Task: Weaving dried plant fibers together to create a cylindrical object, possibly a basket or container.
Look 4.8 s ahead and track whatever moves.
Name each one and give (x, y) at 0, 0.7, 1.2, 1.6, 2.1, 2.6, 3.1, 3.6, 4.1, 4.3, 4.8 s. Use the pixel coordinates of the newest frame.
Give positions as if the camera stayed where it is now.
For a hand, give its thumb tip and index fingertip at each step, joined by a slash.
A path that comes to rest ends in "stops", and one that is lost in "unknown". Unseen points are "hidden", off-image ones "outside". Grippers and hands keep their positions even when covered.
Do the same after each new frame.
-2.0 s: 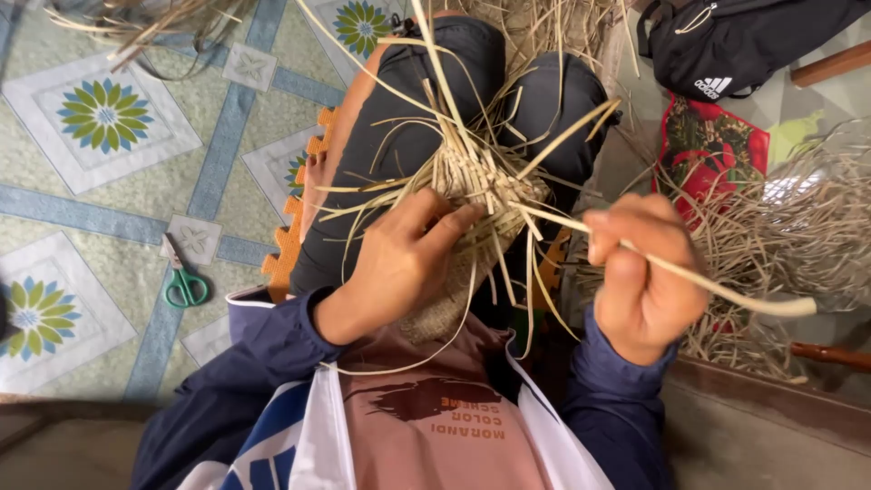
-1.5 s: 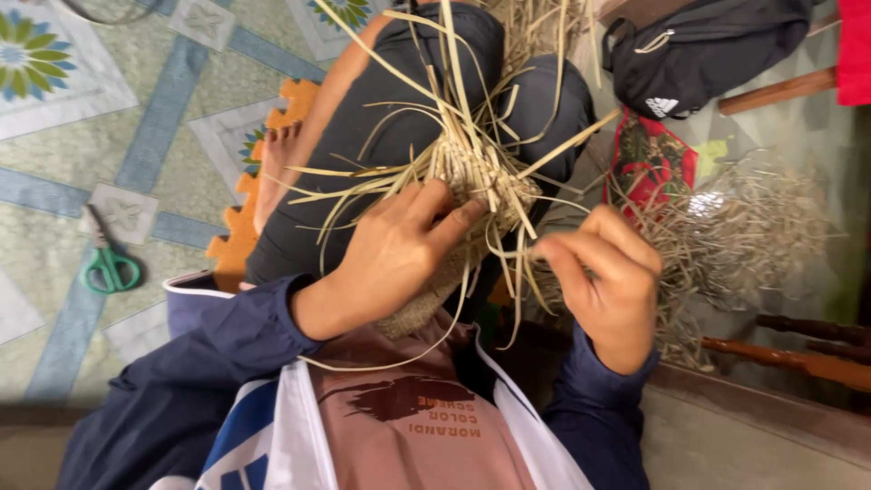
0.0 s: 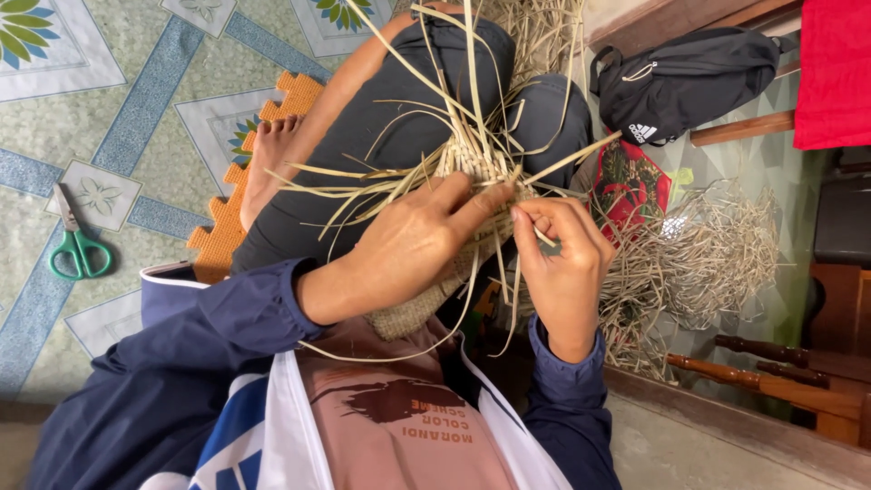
woven straw basket: (452, 234) (456, 233) (454, 234) (452, 233) (451, 233) (447, 235) (444, 241) (440, 252) (438, 257) (445, 255) (451, 256)
metal weaving pick with pink handle: hidden hidden hidden hidden hidden hidden hidden (442, 258) (480, 189) (479, 189) (469, 163)
left hand: (470, 232)/(505, 182) (473, 216)/(484, 206) (471, 219)/(489, 210) (470, 219)/(489, 210) (466, 219)/(481, 207) (473, 221)/(482, 211) (462, 227)/(468, 214) (429, 245)/(443, 234) (457, 200)/(466, 192) (442, 204)/(479, 197) (452, 209)/(496, 185)
right hand: (519, 215)/(523, 210) (518, 211)/(518, 207) (524, 207)/(522, 206) (514, 210)/(515, 210) (500, 211)/(502, 212) (505, 212)/(507, 211) (498, 208)/(490, 205) (492, 197)/(493, 206) (494, 213)/(498, 211) (482, 228)/(488, 223) (481, 229)/(499, 246)

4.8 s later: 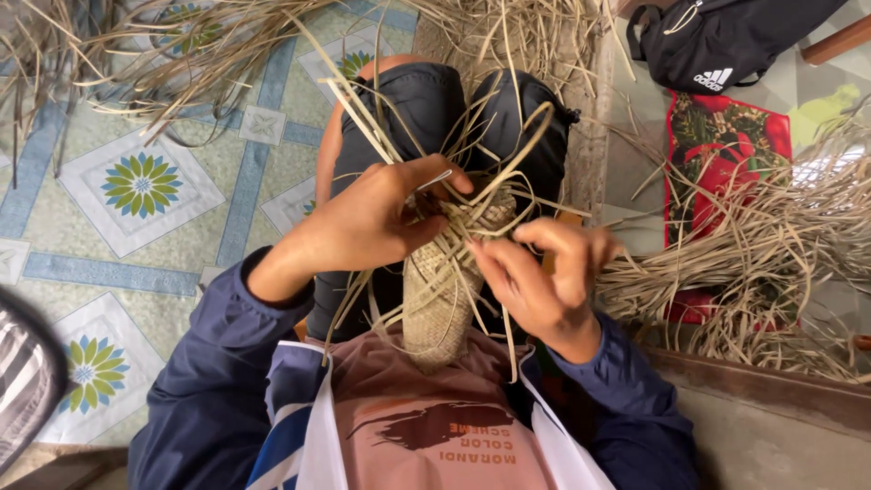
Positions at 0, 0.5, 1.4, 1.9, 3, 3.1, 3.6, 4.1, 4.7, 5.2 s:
metal weaving pick with pink handle: (433, 181) hidden hidden hidden (324, 309) (325, 310) (372, 282) (431, 249) (462, 249) (477, 250)
left hand: (433, 225)/(467, 191) (444, 223)/(470, 188) (446, 289)/(464, 274) (442, 286)/(447, 280) (367, 309)/(342, 322) (367, 310)/(343, 323) (338, 346)/(356, 310) (465, 249)/(468, 227) (467, 246)/(477, 195) (484, 229)/(507, 201)
right hand: (478, 234)/(493, 247) (465, 244)/(473, 232) (439, 327)/(447, 313) (465, 221)/(469, 206) (476, 226)/(463, 226) (474, 224)/(462, 224) (486, 220)/(474, 199) (483, 243)/(501, 205) (516, 219)/(521, 193) (492, 260)/(509, 220)

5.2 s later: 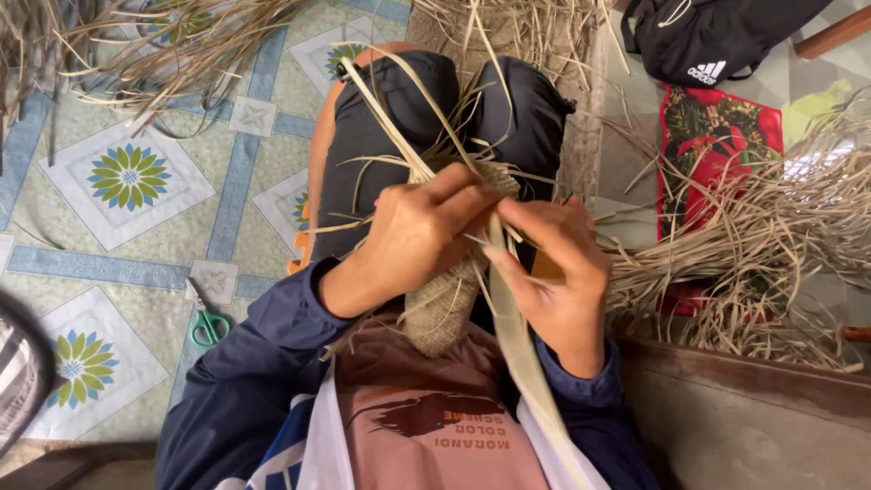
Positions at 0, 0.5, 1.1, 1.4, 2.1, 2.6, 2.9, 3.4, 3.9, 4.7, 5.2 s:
metal weaving pick with pink handle: (472, 238) (415, 231) hidden hidden (448, 231) (335, 206) (340, 235) (347, 282) (340, 282) (336, 269) hidden
left hand: (479, 217)/(500, 188) (463, 208)/(466, 204) (466, 198)/(449, 195) (469, 189)/(456, 196) (454, 176)/(454, 177) (453, 203)/(448, 215) (407, 191)/(392, 168) (443, 244)/(470, 229) (438, 231)/(457, 225) (441, 224)/(455, 218) (475, 232)/(474, 218)
right hand: (490, 249)/(504, 207) (506, 199)/(500, 192) (488, 163)/(495, 155) (478, 193)/(476, 186) (465, 204)/(468, 170) (472, 194)/(473, 185) (466, 217)/(466, 187) (489, 208)/(493, 194) (492, 208)/(496, 196) (492, 209)/(497, 183) (494, 208)/(489, 201)

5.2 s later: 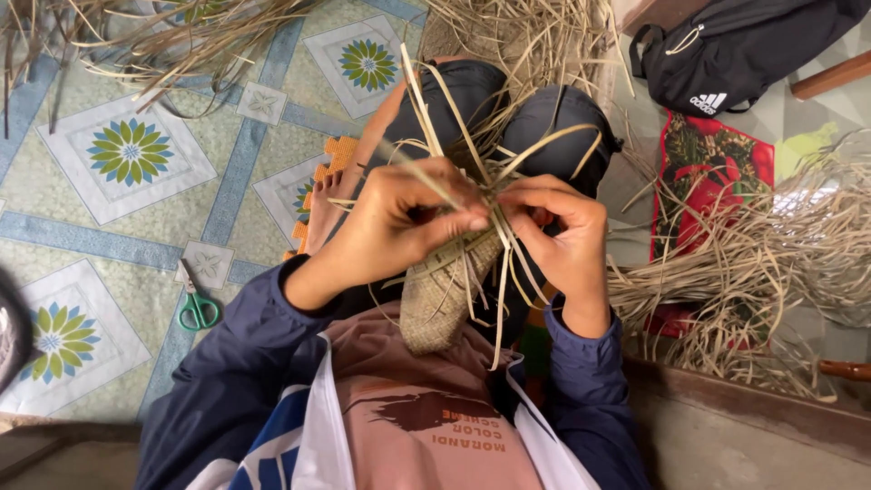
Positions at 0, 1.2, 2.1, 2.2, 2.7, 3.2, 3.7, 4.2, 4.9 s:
metal weaving pick with pink handle: hidden (457, 195) (462, 188) (459, 216) (471, 192) (465, 181) (464, 186) hidden hidden
left hand: (495, 227)/(496, 213) (468, 202)/(464, 196) (484, 217)/(476, 178) (445, 220)/(466, 183) (479, 197)/(473, 178) (461, 213)/(465, 199) (483, 231)/(473, 167) (453, 206)/(433, 198) (496, 201)/(481, 188)
right hand: (502, 209)/(498, 201) (497, 207)/(503, 200) (492, 205)/(505, 213) (491, 203)/(506, 216) (495, 222)/(506, 192) (487, 226)/(491, 198) (488, 212)/(496, 206) (496, 208)/(495, 170) (492, 192)/(500, 168)

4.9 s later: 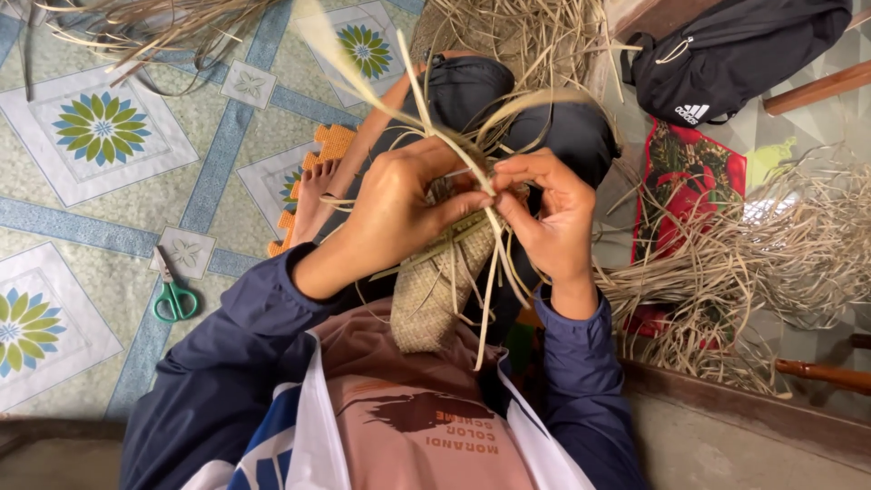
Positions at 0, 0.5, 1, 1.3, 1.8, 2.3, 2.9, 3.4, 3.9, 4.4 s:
left hand: (495, 201)/(481, 186) (480, 186)/(482, 171) (480, 196)/(481, 175) (490, 193)/(481, 189) (485, 180)/(466, 182) (498, 226)/(495, 199) (493, 192)/(477, 177) (466, 203)/(480, 202) (473, 197)/(478, 191) (472, 184)/(481, 173)
right hand: (487, 190)/(496, 167) (499, 176)/(506, 173) (491, 192)/(514, 157) (498, 186)/(515, 159) (474, 204)/(476, 207) (494, 203)/(498, 180) (472, 212)/(490, 194) (498, 185)/(493, 185) (480, 202)/(484, 190) (482, 187)/(480, 188)

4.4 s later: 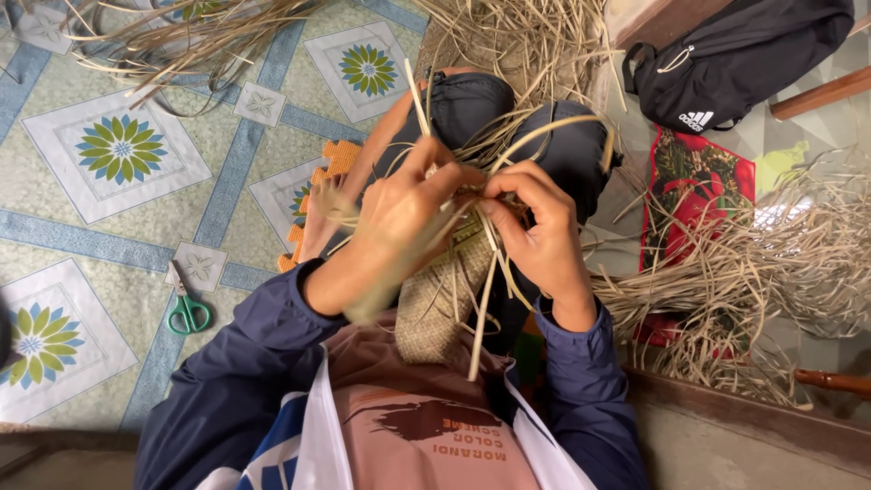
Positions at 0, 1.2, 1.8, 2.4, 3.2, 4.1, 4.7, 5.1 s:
metal weaving pick with pink handle: hidden hidden hidden (439, 232) hidden hidden hidden (466, 214)
left hand: (472, 193)/(480, 182) (486, 199)/(465, 161) (431, 218)/(427, 215) (467, 221)/(476, 211) (476, 222)/(487, 193) (478, 214)/(477, 188) (481, 213)/(482, 185) (471, 220)/(485, 207)
right hand: (482, 196)/(481, 197) (483, 209)/(488, 209) (487, 214)/(496, 193) (488, 218)/(490, 203) (503, 238)/(498, 211) (482, 223)/(488, 205) (488, 221)/(483, 208) (493, 214)/(494, 214)

